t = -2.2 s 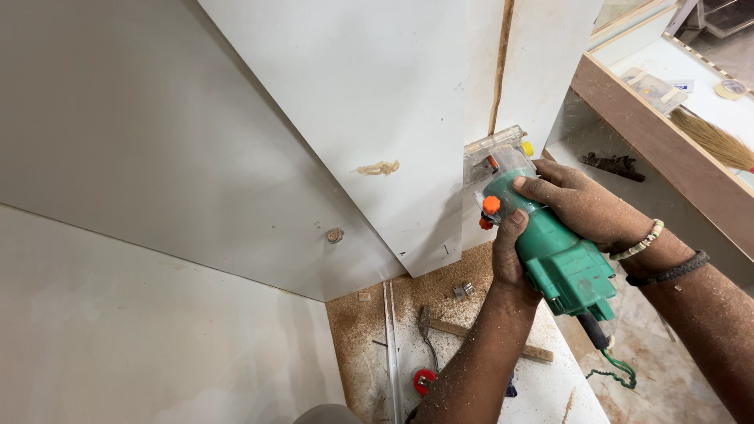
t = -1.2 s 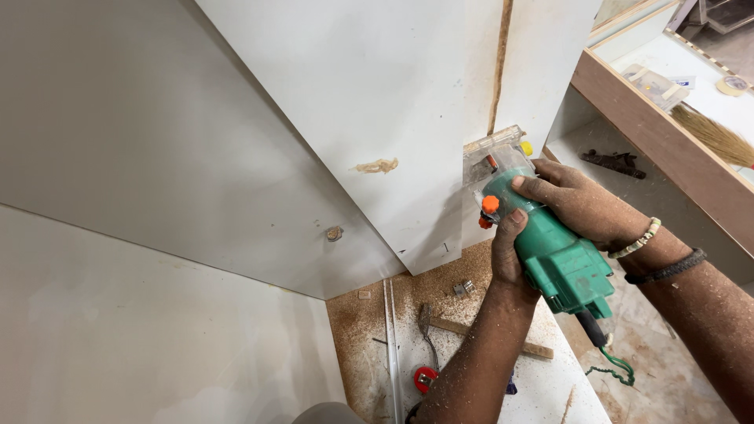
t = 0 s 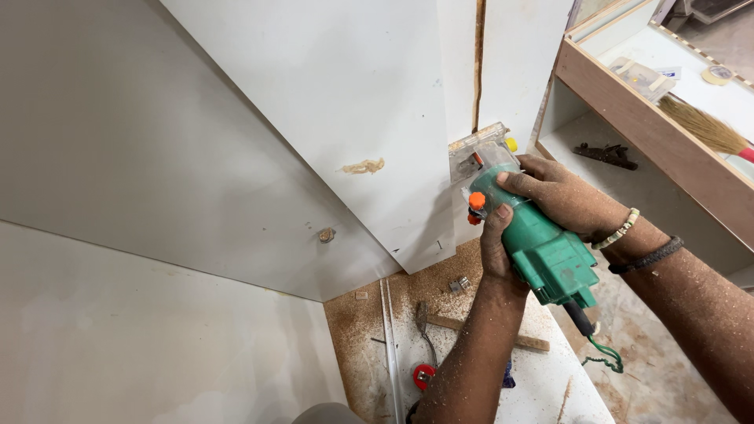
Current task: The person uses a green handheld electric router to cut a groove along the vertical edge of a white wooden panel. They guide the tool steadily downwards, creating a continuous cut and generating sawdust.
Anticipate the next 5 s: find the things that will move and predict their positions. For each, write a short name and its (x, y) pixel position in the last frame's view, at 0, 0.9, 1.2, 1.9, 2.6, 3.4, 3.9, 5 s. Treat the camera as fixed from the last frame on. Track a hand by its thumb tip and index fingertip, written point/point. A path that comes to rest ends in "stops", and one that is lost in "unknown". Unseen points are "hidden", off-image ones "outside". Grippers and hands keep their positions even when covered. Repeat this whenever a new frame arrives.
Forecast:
left hand: (502, 211)/(525, 186) (513, 200)/(542, 180) (504, 203)/(539, 184) (493, 202)/(527, 184) (495, 202)/(517, 181) (494, 203)/(514, 181) (493, 204)/(508, 182) (493, 207)/(509, 187)
right hand: (500, 175)/(504, 172) (510, 168)/(523, 161) (506, 167)/(515, 165) (496, 164)/(509, 163) (494, 163)/(497, 167) (493, 168)/(498, 177) stops

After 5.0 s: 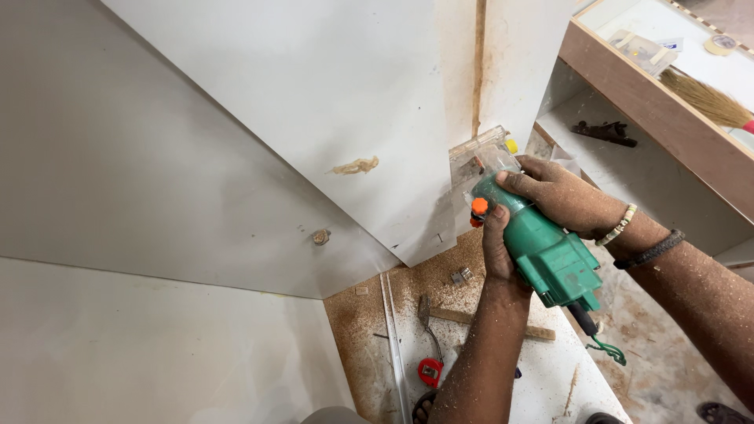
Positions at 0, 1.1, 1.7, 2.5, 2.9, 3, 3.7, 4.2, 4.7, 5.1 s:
green handheld electric router: (529, 231) (523, 233) (520, 233) (517, 233) (518, 232) (518, 232) (515, 234) stops
left hand: (502, 212)/(517, 186) (495, 214)/(506, 187) (493, 214)/(505, 187) (488, 214)/(503, 185) (491, 214)/(504, 187) (491, 214)/(504, 188) (489, 216)/(501, 189) stops
right hand: (501, 176)/(509, 171) (494, 179)/(496, 176) (493, 181)/(492, 183) (490, 181)/(493, 177) (491, 181)/(497, 175) (491, 182)/(501, 171) (489, 183)/(491, 178) (490, 186)/(495, 177) (487, 187)/(488, 184) (486, 188)/(489, 184)

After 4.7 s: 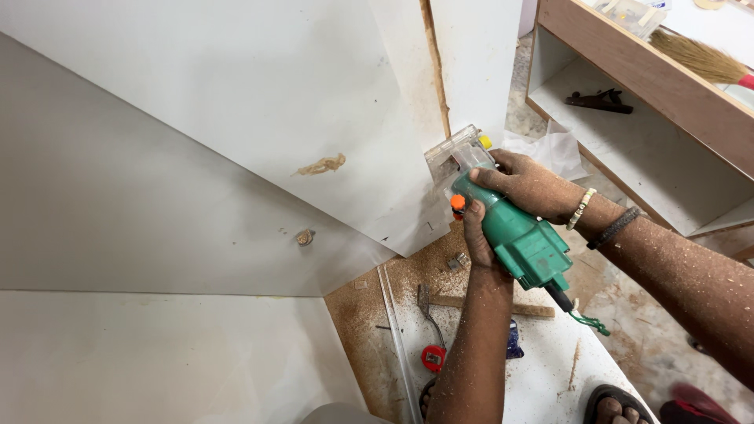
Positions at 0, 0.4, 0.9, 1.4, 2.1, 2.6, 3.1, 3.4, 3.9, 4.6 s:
left hand: (478, 206)/(490, 178) (477, 206)/(490, 178) (478, 206)/(493, 180) (480, 208)/(492, 181) (482, 211)/(493, 182) (479, 212)/(494, 183) (481, 213)/(492, 184) (479, 215)/(495, 185) (482, 216)/(498, 185) (483, 214)/(500, 191)
right hand: (474, 175)/(477, 171) (473, 175)/(479, 171) (475, 176)/(481, 169) (475, 178)/(483, 171) (475, 180)/(485, 176) (474, 179)/(487, 183) (475, 182)/(487, 185) (473, 182)/(487, 184) (476, 183)/(488, 183) (483, 211)/(499, 186)

